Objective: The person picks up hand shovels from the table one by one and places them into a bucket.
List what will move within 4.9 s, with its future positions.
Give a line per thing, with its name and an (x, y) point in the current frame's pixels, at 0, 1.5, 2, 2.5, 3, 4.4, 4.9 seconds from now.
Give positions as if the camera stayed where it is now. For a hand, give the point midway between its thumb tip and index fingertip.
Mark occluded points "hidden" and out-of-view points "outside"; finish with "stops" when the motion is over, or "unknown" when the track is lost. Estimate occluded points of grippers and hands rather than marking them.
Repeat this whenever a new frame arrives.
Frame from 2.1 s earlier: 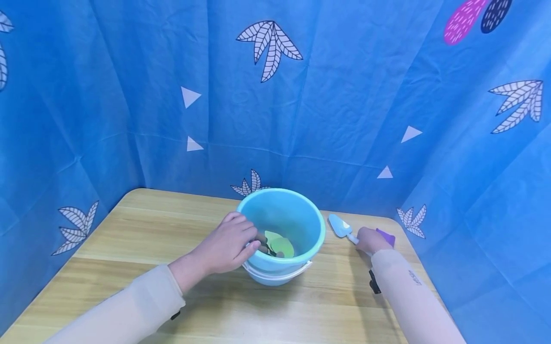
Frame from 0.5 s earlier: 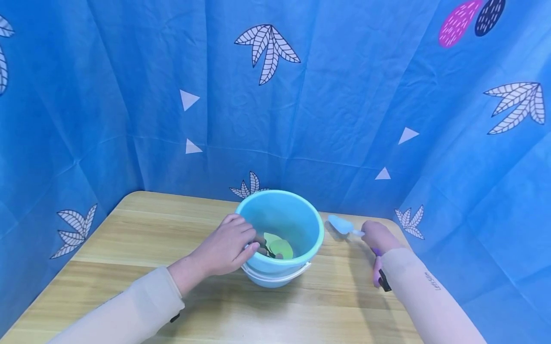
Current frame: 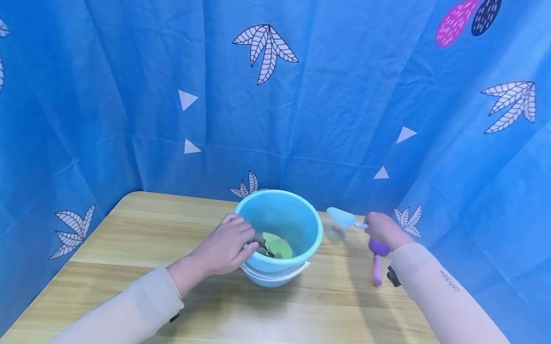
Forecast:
light blue hand shovel: (356, 224) (359, 211) (357, 208) (355, 206) (346, 206) (318, 214) (307, 217)
right hand: (363, 232) (369, 220) (367, 215) (364, 212) (356, 212) (329, 218) (316, 222)

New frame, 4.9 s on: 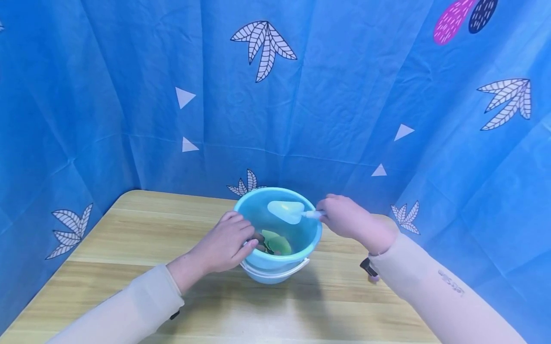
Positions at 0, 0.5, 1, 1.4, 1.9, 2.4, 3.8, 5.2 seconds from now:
light blue hand shovel: (306, 214) (296, 218) (290, 220) (286, 223) (287, 224) (284, 228) (282, 232) (281, 236)
right hand: (315, 220) (306, 222) (299, 226) (294, 227) (293, 225) (287, 226) (284, 233) (291, 222)

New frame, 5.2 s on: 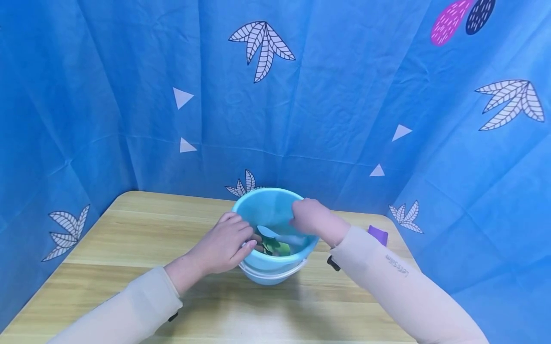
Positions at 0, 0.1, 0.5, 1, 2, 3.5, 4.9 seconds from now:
right hand: (290, 223) (292, 222) (299, 216) (311, 217) (336, 230) (362, 246) unknown

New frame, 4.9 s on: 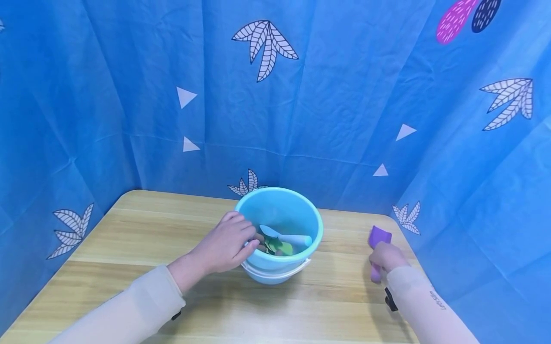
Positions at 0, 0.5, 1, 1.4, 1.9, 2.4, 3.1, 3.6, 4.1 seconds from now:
purple hand shovel with pink handle: (378, 247) (378, 249) (377, 250) (377, 250) (379, 249) (380, 243) (383, 235) (381, 233) (379, 228)

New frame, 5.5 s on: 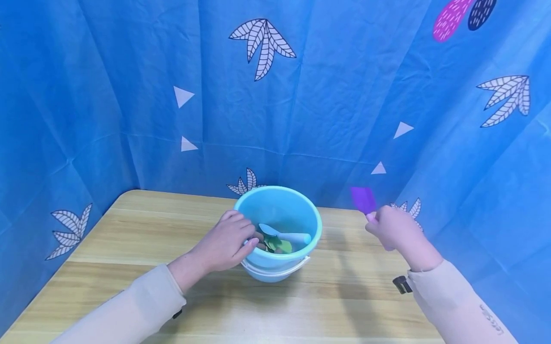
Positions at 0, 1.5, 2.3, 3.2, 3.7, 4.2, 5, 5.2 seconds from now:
purple hand shovel with pink handle: (372, 216) (348, 211) (337, 213) (320, 217) (311, 219) (307, 222) (298, 224) (297, 223)
right hand: (372, 226) (345, 221) (336, 223) (319, 228) (309, 228) (308, 232) (304, 228) (302, 226)

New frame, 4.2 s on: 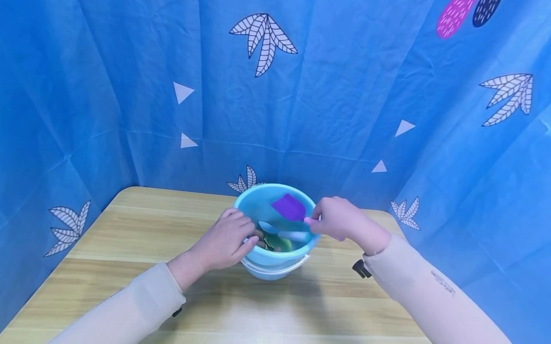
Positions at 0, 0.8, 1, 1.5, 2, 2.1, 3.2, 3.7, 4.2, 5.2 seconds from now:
purple hand shovel with pink handle: (307, 220) (299, 222) (297, 221) (293, 222) (289, 226) (288, 227) (284, 230) stops
right hand: (308, 230) (304, 226) (302, 224) (298, 225) (292, 226) (291, 226) (281, 230) (280, 231) (281, 234) (289, 231)

